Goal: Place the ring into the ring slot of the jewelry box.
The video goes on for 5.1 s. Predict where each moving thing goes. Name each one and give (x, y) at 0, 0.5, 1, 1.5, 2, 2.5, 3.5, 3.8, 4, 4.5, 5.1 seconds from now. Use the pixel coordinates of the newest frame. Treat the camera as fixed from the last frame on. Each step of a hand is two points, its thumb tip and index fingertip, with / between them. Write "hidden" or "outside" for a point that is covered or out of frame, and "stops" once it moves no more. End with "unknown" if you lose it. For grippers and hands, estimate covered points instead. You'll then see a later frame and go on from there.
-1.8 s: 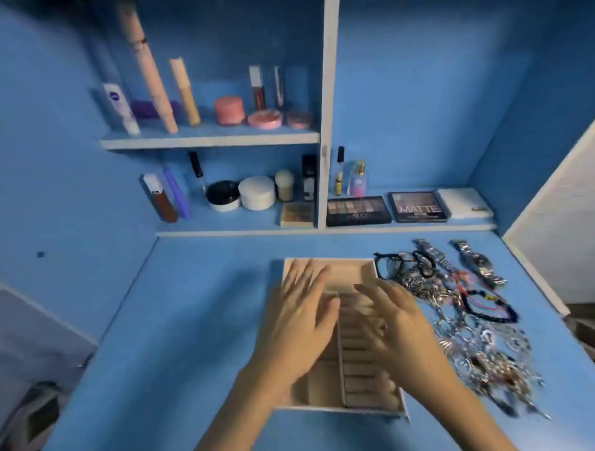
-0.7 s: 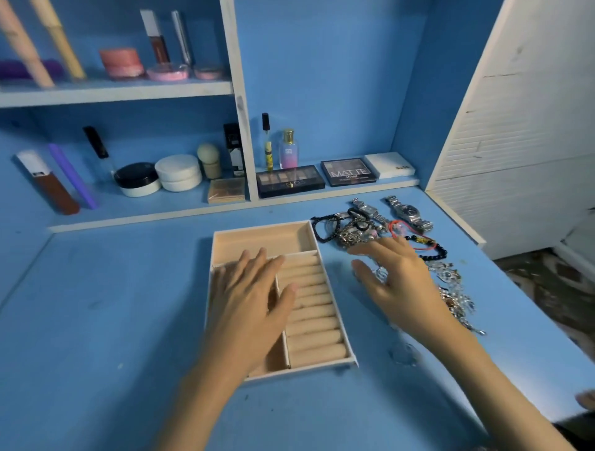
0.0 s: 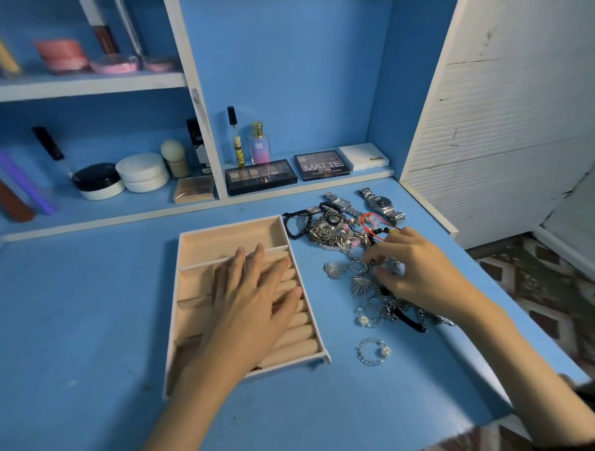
ornate silver crown ring: hidden (379, 231) (391, 222) (395, 221) (389, 224) (280, 240) (285, 236) (285, 235) (280, 240) (271, 258) (270, 260)
chunky silver ring: hidden (381, 256) (381, 255) (381, 254) (345, 234) (253, 246) hidden hidden hidden (257, 263) (257, 263)
left hand: (296, 289)/(289, 246) (317, 254)/(325, 240) (372, 254)/(384, 252) (386, 246)/(383, 244) (352, 232)/(351, 235) (250, 238)/(260, 239) (261, 260)/(265, 260) (261, 256)/(266, 254) (258, 250)/(263, 246) (245, 246)/(257, 242) (243, 245)/(258, 241)
right hand: (374, 270)/(361, 263) (381, 234)/(380, 235) (393, 226)/(392, 224) (399, 224)/(397, 222) (390, 227)/(389, 227) (285, 242)/(274, 234) (292, 233)/(281, 222) (292, 234)/(280, 222) (285, 239)/(277, 231) (273, 254)/(270, 247) (274, 250)/(270, 244)

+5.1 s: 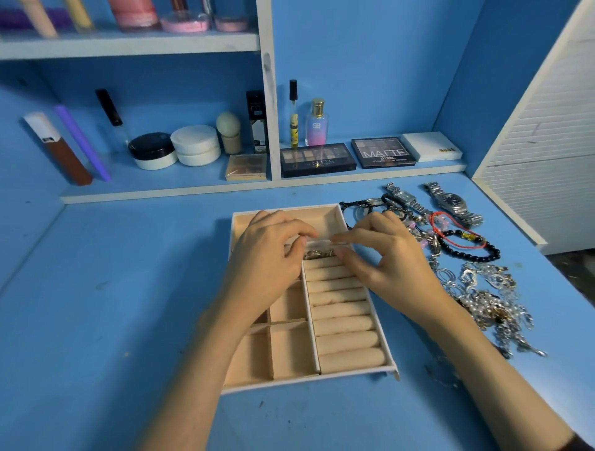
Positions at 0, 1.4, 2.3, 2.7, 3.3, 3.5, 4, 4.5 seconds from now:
thin silver ring: hidden hidden (461, 252) (462, 249) (312, 248) (314, 254) (322, 259) (323, 274)
thin silver ring: hidden hidden (463, 254) (468, 251) (381, 248) (340, 238) (347, 242) (347, 242)
left hand: (303, 233)/(320, 231) (435, 248)/(441, 246) (447, 255)/(453, 234) (456, 248)/(460, 243) (308, 248)/(314, 240) (310, 257)/(317, 248) (318, 263)/(325, 254) (323, 272)/(328, 269)
right hand: (337, 243)/(330, 235) (436, 273)/(446, 265) (459, 249)/(466, 257) (472, 250)/(467, 255) (379, 251)/(380, 246) (339, 242)/(338, 234) (350, 243)/(348, 238) (350, 244)/(348, 238)

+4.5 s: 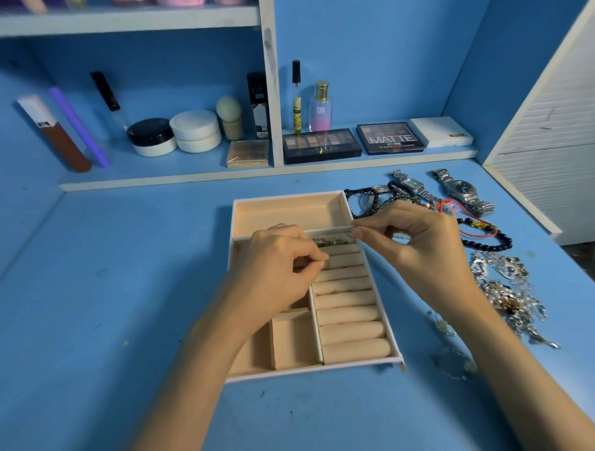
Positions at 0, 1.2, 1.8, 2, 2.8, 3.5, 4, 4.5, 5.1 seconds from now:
thin silver ring: (351, 229) (331, 264) (338, 264) (337, 264) hidden hidden hidden hidden hidden
thin silver ring: hidden hidden hidden hidden hidden (457, 262) (484, 236) (491, 232) (415, 227)
thin silver ring: hidden hidden hidden hidden hidden hidden hidden (452, 265) (349, 247)
left hand: (326, 261)/(331, 257) (307, 246)/(324, 246) (304, 243)/(321, 243) (305, 244)/(322, 243) (442, 253)/(452, 253) (441, 238)/(451, 238) (460, 260)/(467, 251) (458, 266)/(460, 256) (355, 244)/(359, 238)
right hand: (355, 231)/(353, 225) (340, 263)/(334, 263) (337, 262)/(343, 257) (336, 261)/(341, 258) (449, 266)/(445, 257) (458, 260)/(461, 263) (486, 238)/(492, 239) (493, 233)/(496, 234) (419, 231)/(414, 223)

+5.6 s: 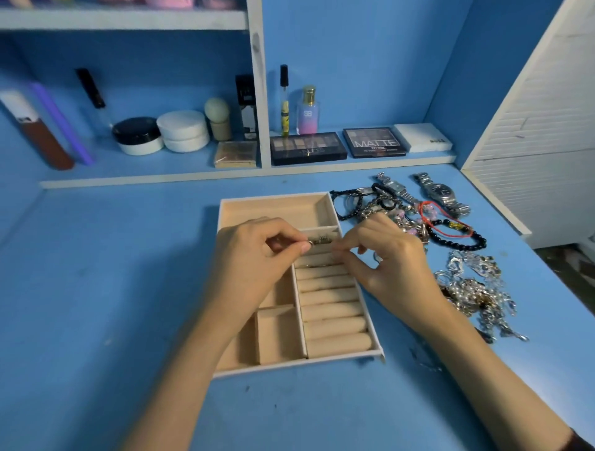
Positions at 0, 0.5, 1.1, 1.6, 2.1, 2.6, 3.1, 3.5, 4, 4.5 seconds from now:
thin silver ring: (332, 249) (331, 263) hidden hidden hidden hidden hidden hidden hidden hidden
thin silver ring: (309, 245) (307, 249) (311, 259) (314, 274) (313, 278) hidden hidden hidden hidden hidden
thin silver ring: hidden hidden hidden hidden hidden hidden hidden hidden (439, 274) (445, 262)
left hand: (310, 245)/(311, 240) (309, 246)/(310, 243) (317, 255)/(318, 252) (317, 274)/(327, 263) (308, 272)/(323, 270) (301, 267)/(320, 273) (347, 256)/(371, 251) (410, 241)/(425, 238) stops
right hand: (338, 251)/(338, 249) (346, 258)/(333, 259) (333, 255)/(336, 237) (342, 244)/(341, 228) (349, 241)/(345, 226) (352, 241)/(347, 224) (414, 233)/(408, 228) (447, 264)/(444, 263) (440, 269)/(439, 271) (448, 263)/(448, 264)

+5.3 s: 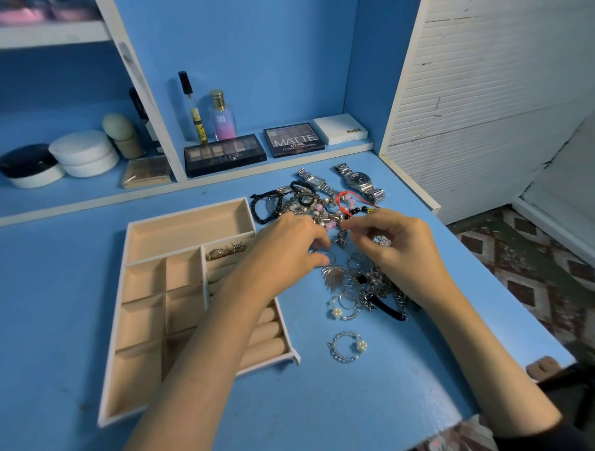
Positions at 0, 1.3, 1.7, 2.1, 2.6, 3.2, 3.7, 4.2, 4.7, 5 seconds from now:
thin silver ring: (343, 227) (250, 246) (256, 243) (257, 243) (251, 259) (249, 278) (250, 282) hidden hidden hidden
thin silver ring: (330, 255) (234, 271) (238, 282) (237, 286) hidden hidden hidden hidden hidden hidden
left hand: (334, 255)/(335, 240) (240, 270)/(241, 266) (240, 280)/(242, 279) (234, 282)/(247, 276) (228, 277)/(243, 272) (211, 265)/(231, 263) (208, 264)/(228, 262) (211, 264)/(230, 260) (332, 245)/(344, 244) (364, 249)/(360, 238)
right hand: (354, 237)/(340, 224) (259, 249)/(249, 245) (262, 243)/(255, 238) (264, 242)/(255, 239) (259, 259)/(249, 258) (255, 274)/(250, 274) (274, 266)/(253, 273) (287, 256)/(258, 254) (382, 228)/(358, 226) (388, 232)/(363, 229)

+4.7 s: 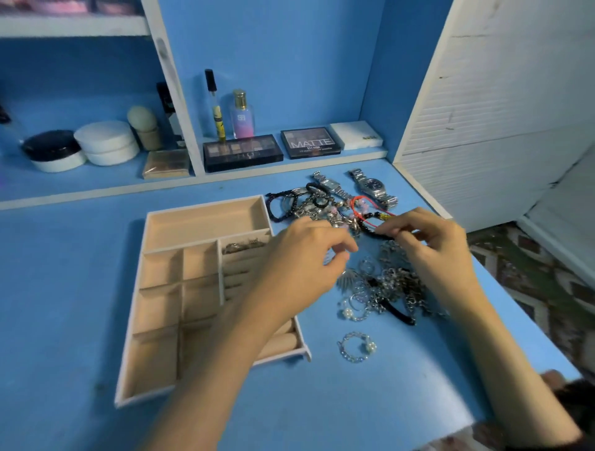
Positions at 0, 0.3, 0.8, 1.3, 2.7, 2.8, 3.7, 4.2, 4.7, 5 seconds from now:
thin silver ring: hidden hidden (369, 256) (348, 241) (242, 269) (244, 279) (239, 294) hidden hidden hidden
thin silver ring: hidden hidden hidden hidden (261, 238) (267, 236) (260, 273) (255, 282) stops
left hand: (348, 247)/(360, 246) (377, 253)/(373, 243) (370, 253)/(371, 255) (351, 235)/(351, 236) (242, 273)/(245, 267) (247, 282)/(248, 279) (234, 288)/(245, 290) stops
right hand: (397, 234)/(374, 230) (402, 238)/(378, 234) (400, 237)/(379, 232) (369, 263)/(358, 255) (267, 243)/(265, 244) (272, 240)/(270, 243) (265, 274)/(269, 277) (266, 280)/(266, 285) (264, 277)/(269, 284) (264, 283)/(268, 291)

